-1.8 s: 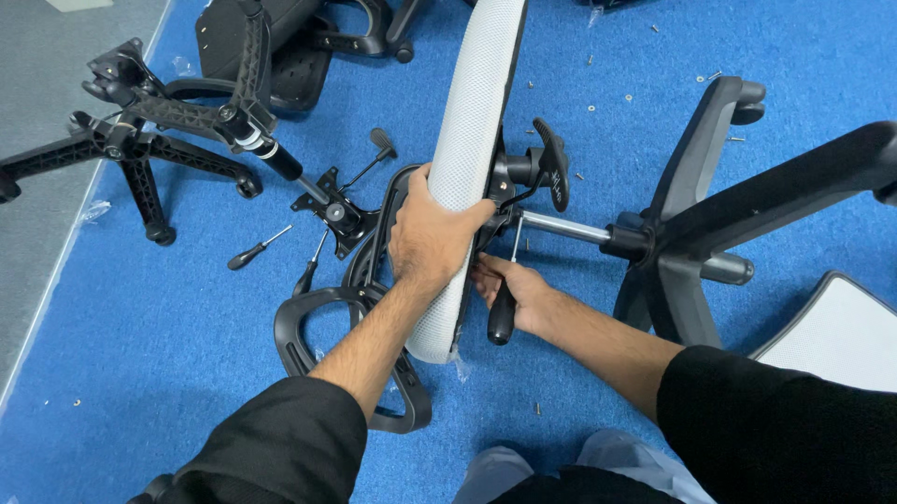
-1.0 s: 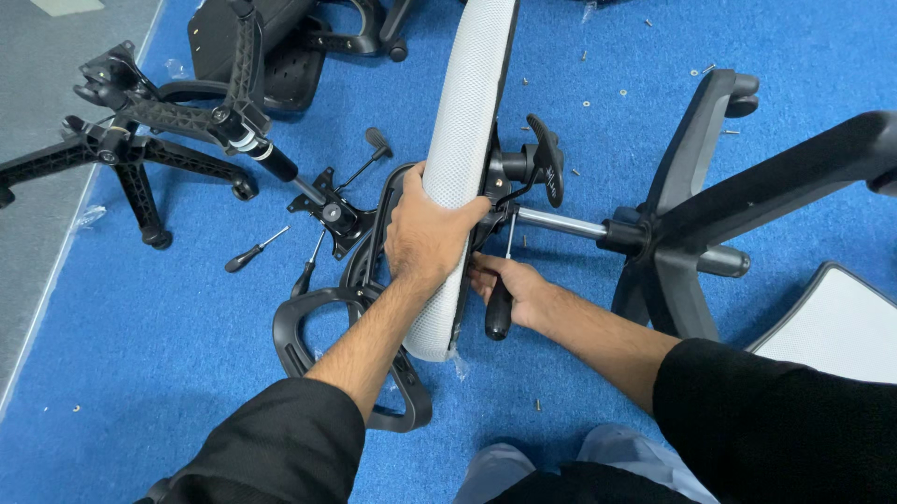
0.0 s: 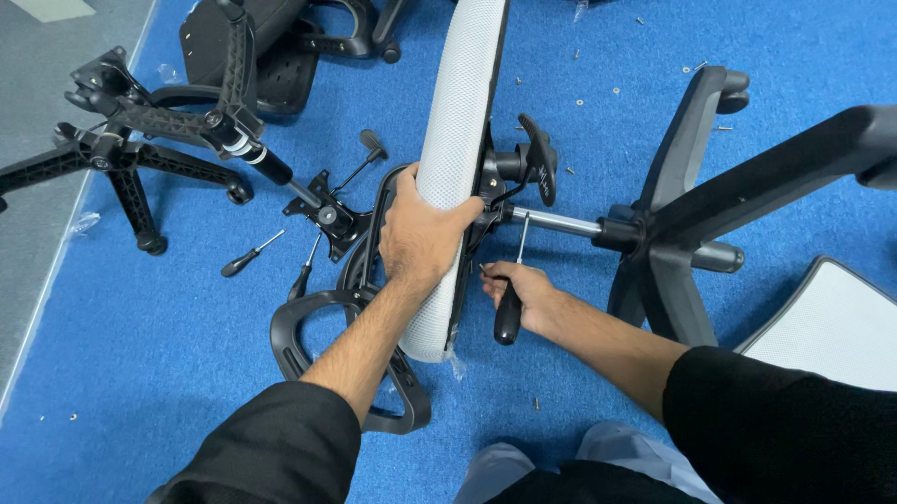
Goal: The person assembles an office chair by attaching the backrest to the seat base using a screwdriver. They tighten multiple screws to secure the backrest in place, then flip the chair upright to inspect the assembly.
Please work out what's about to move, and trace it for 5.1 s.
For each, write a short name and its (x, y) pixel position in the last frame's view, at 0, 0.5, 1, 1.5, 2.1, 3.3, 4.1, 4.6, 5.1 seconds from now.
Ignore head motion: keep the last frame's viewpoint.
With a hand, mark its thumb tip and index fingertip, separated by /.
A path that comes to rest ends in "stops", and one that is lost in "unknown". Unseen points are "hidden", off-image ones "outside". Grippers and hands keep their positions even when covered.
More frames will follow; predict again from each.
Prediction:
long screwdriver with black handle: (514, 283) (538, 297) (571, 262) (570, 181) (556, 162) (564, 153) (558, 152) (558, 140) (561, 133)
small metal screw: (482, 267) (490, 308) (498, 348) stops
left hand: (477, 209)/(418, 168) (477, 209)/(417, 166) (475, 205)/(413, 162) (482, 146)/(414, 120) (485, 143)/(417, 115) stops
right hand: (488, 269)/(487, 273) (512, 287)/(514, 288) (556, 256)/(556, 244) (561, 193)/(566, 202) (539, 171)/(538, 171) (555, 147)/(553, 165) (553, 157)/(560, 171) (553, 153)/(563, 145) (556, 142)/(566, 131)

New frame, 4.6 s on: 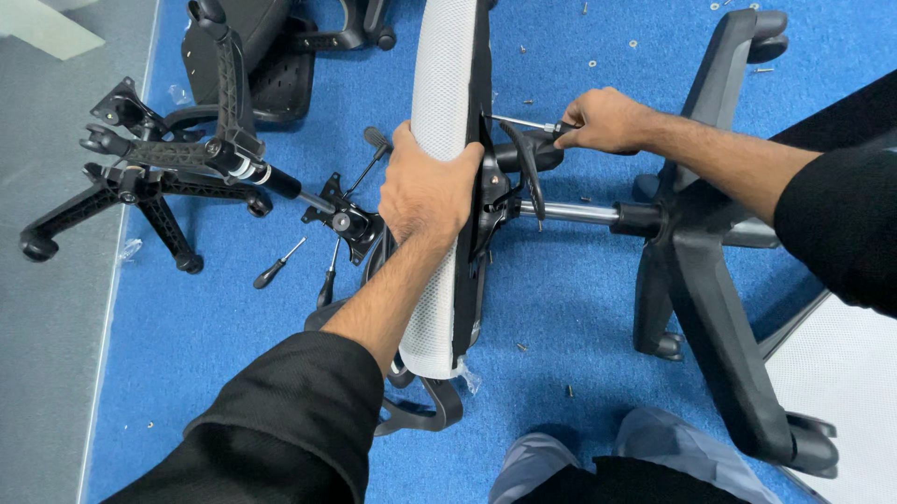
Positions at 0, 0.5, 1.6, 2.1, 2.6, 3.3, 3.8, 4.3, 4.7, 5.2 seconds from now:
right hand: (560, 144)/(571, 134) (561, 133)/(572, 120) (565, 140)/(581, 117) (566, 138)/(569, 106) (563, 141)/(576, 121) (564, 140)/(575, 130) (563, 130)/(567, 115) (564, 146)/(572, 126) (561, 143)/(577, 126) (562, 141)/(579, 121)

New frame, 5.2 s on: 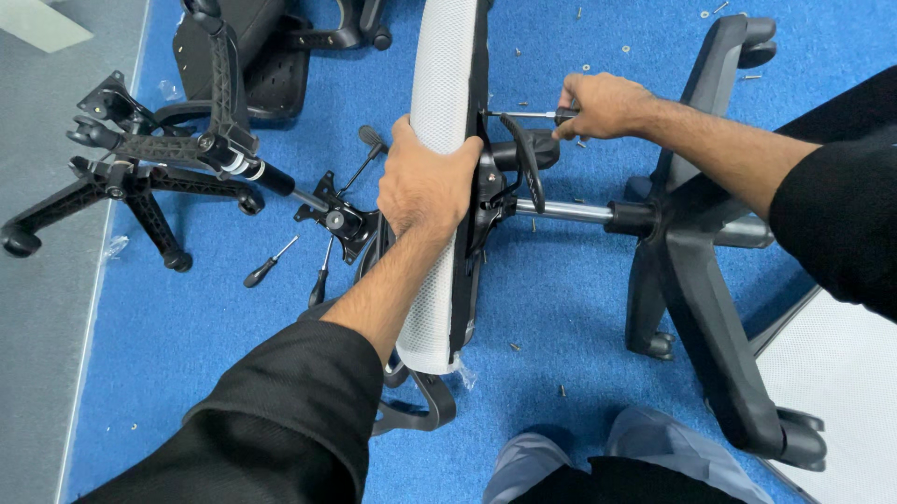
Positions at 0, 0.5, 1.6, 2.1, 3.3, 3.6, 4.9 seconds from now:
right hand: (559, 140)/(576, 120) (561, 135)/(568, 112) (568, 142)/(562, 120) (557, 136)/(568, 139) (566, 134)/(580, 121) (570, 132)/(576, 108) (537, 125)/(546, 135)

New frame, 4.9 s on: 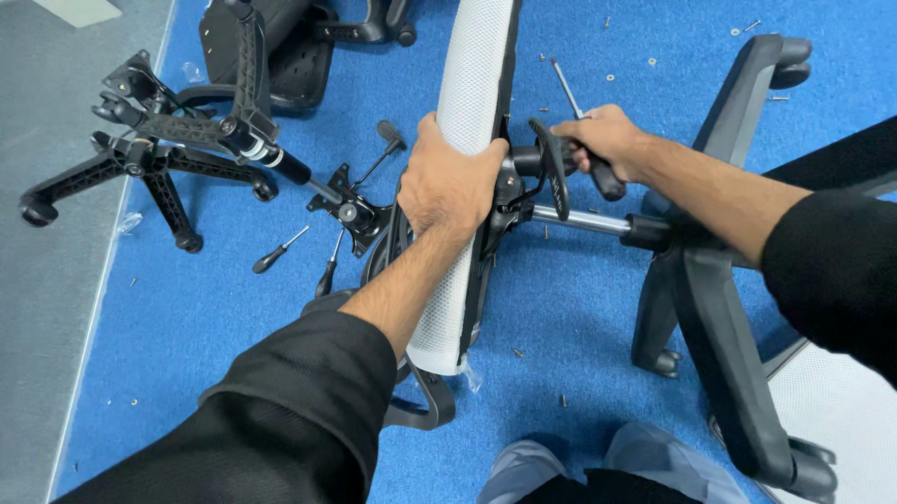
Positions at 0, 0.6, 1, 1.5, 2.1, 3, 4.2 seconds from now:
long screwdriver with black handle: (584, 129) (542, 116) (543, 116) (544, 114) (548, 116) (546, 116) (594, 177)
right hand: (556, 132)/(565, 143) (514, 117)/(520, 129) (515, 117)/(518, 123) (521, 114)/(517, 116) (519, 116)/(521, 121) (517, 116)/(519, 113) (583, 174)/(578, 167)

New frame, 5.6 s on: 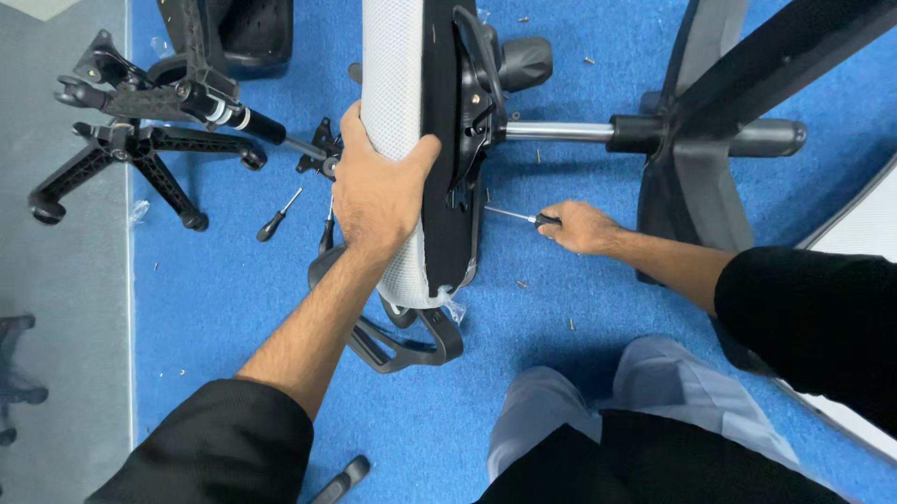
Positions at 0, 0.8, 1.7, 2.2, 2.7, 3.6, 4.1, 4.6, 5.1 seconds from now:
right hand: (542, 231)/(544, 229) (535, 226)/(537, 223) (536, 230)/(541, 226) (535, 227)/(545, 219) (534, 227)/(536, 231) (533, 231)/(541, 217) (535, 232)/(543, 210) (540, 227)/(545, 206) (540, 224)/(542, 201)

